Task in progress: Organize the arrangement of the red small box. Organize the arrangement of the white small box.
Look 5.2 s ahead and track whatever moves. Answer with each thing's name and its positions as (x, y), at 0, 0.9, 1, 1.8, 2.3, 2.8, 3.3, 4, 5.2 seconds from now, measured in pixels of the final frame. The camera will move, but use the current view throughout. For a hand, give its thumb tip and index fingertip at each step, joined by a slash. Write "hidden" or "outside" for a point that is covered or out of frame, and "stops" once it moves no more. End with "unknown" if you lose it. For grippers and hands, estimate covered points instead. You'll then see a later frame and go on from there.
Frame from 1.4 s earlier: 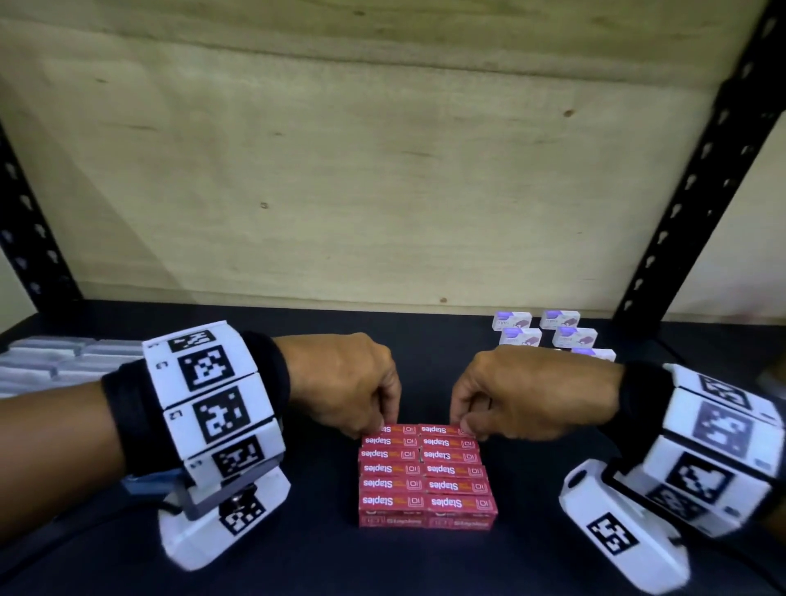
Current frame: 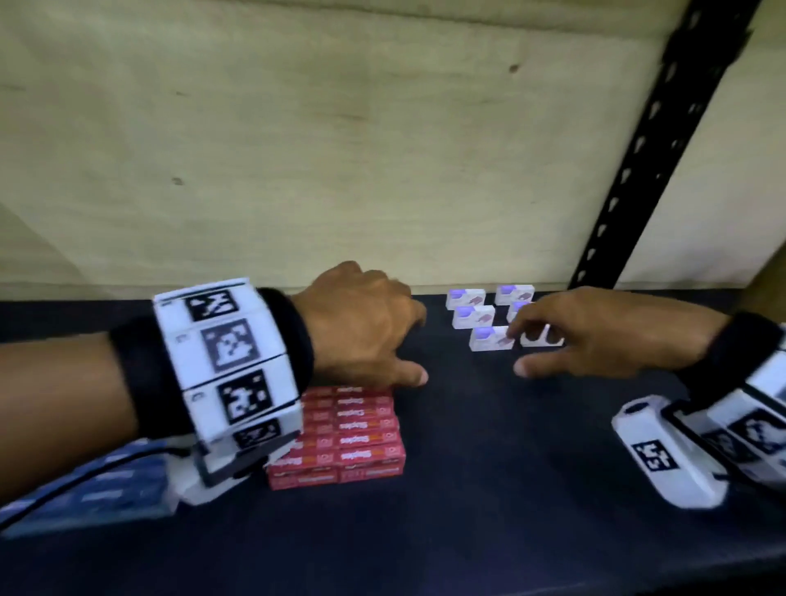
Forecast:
small white and purple box: (491, 338) (533, 403) (536, 425) (548, 456) (546, 454) (541, 455) (541, 455) (541, 455) (549, 456)
small white and purple box: (542, 337) (582, 398) (596, 419) (607, 451) (600, 450) stops
small white and purple box: (473, 316) (473, 316) (473, 316) (473, 316) (473, 316) (473, 316) (474, 317) (488, 390) (530, 434)
small white and purple box: (519, 310) (519, 310) (519, 310) (519, 310) (519, 310) (519, 310) (529, 312) (582, 384) (604, 430)
left hand: (442, 374)/(425, 324) (518, 399)/(499, 385) (526, 430)/(500, 414) (548, 469)/(519, 447) (550, 470)/(516, 446) (554, 403)/(517, 372) (480, 318)/(464, 297) (491, 384)/(487, 375) (553, 472)/(527, 435)
right hand: (512, 369)/(503, 337) (585, 402)/(599, 394) (600, 422)/(611, 414) (611, 460)/(601, 446) (606, 462)/(600, 448) (578, 379)/(563, 358) (549, 315)/(539, 302) (598, 388)/(597, 384) (603, 462)/(583, 436)

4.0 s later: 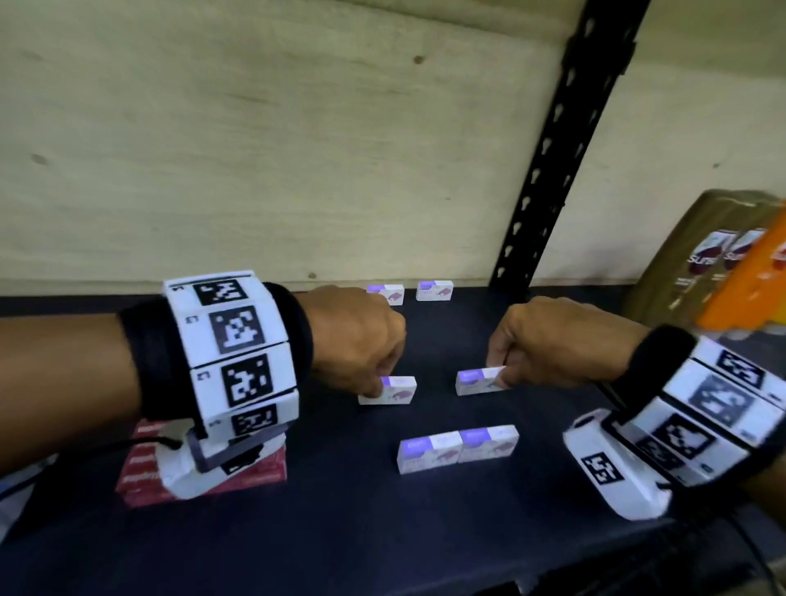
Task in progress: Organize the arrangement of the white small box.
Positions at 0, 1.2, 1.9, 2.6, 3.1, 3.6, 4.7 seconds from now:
small white and purple box: (388, 390) (424, 434) (437, 432) (423, 435) stops
small white and purple box: (481, 380) (495, 426) (482, 427) stops
small white and purple box: (386, 294) (386, 294) (386, 294) (386, 294) (388, 296) (393, 324) (400, 430)
small white and purple box: (434, 290) (434, 290) (434, 290) (434, 290) (434, 290) (452, 326) (491, 415)
left hand: (388, 384)/(383, 375) (436, 471)/(419, 434) (451, 480)/(428, 433) (387, 301)/(367, 267) (384, 292)/(374, 283) (392, 315)/(379, 312) (395, 409)/(411, 420)
right hand: (494, 384)/(494, 379) (489, 458)/(475, 432) (480, 467)/(460, 429) (464, 302)/(457, 278) (446, 295)/(443, 291) (466, 327)/(456, 325) (502, 410)/(494, 425)

